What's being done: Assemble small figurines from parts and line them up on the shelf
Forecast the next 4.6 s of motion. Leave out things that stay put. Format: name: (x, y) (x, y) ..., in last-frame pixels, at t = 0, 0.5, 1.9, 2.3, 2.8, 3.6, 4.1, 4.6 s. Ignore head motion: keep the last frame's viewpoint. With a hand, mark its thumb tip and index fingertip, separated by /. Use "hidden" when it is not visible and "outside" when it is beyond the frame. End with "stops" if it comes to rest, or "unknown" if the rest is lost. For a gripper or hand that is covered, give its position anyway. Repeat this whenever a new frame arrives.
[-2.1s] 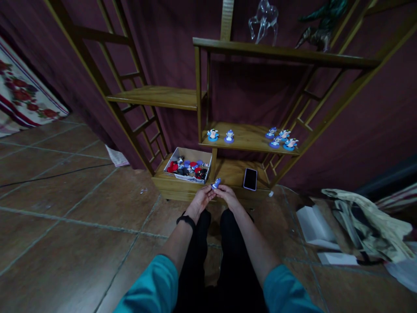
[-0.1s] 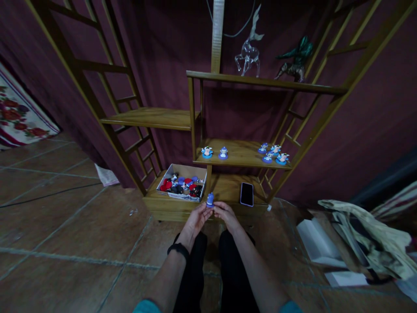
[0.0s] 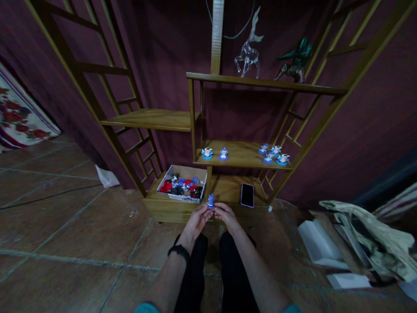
small purple and white figurine: (211, 202) (210, 202) (213, 203) (214, 205) (213, 207) (215, 210) (215, 206) (214, 207)
left hand: (208, 206)/(208, 205) (210, 209)/(207, 203) (210, 210)/(209, 203) (211, 213)/(211, 204) (211, 215)/(210, 207) (214, 216)/(214, 210) (213, 213)/(212, 208) (212, 212)/(211, 206)
right hand: (215, 208)/(213, 205) (212, 210)/(211, 205) (215, 211)/(213, 205) (217, 212)/(215, 205) (215, 216)/(214, 208) (217, 220)/(216, 213) (217, 215)/(217, 209) (220, 211)/(219, 206)

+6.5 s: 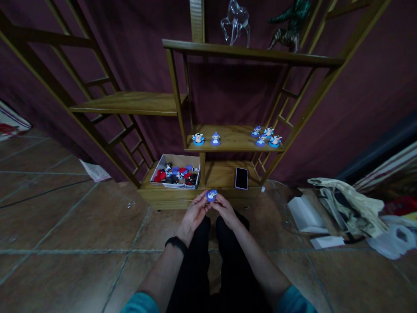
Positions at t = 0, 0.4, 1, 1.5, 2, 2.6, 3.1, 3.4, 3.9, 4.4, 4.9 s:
right hand: (212, 204)/(210, 196) (212, 203)/(210, 197) (212, 201)/(214, 193) (212, 200)/(213, 192) (213, 201)/(214, 190) (213, 202)/(212, 190) (212, 203)/(213, 190) (211, 202)/(211, 191) (213, 201)/(216, 191) stops

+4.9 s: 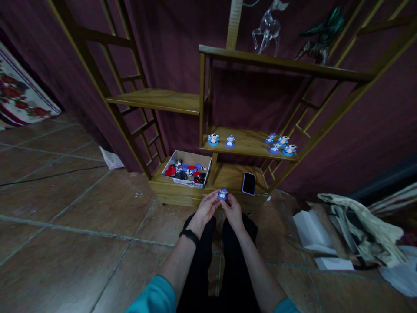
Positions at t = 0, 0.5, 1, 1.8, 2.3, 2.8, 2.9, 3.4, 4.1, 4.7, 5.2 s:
left hand: (219, 195)/(220, 191) (218, 195)/(220, 191) (213, 191)/(218, 194) (212, 191)/(220, 194) (214, 191)/(219, 192) (219, 195)/(219, 189) (219, 197)/(218, 189) (217, 195)/(218, 190) (218, 195)/(219, 190) (221, 198)/(221, 192) (225, 203)/(225, 193)

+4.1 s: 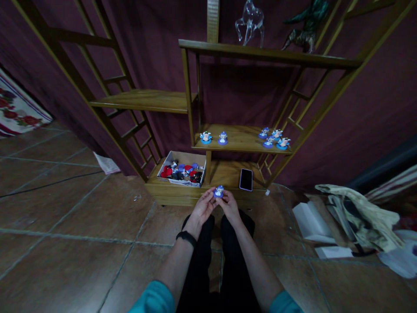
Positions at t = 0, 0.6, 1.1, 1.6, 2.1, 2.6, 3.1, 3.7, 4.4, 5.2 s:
left hand: (213, 194)/(215, 188) (216, 196)/(217, 190) (221, 201)/(220, 191) (221, 198)/(218, 192) (220, 197)/(217, 192) (221, 199)/(216, 193) (218, 200)/(219, 190) (218, 202)/(222, 191) (218, 200)/(219, 193) (220, 198)/(218, 190)

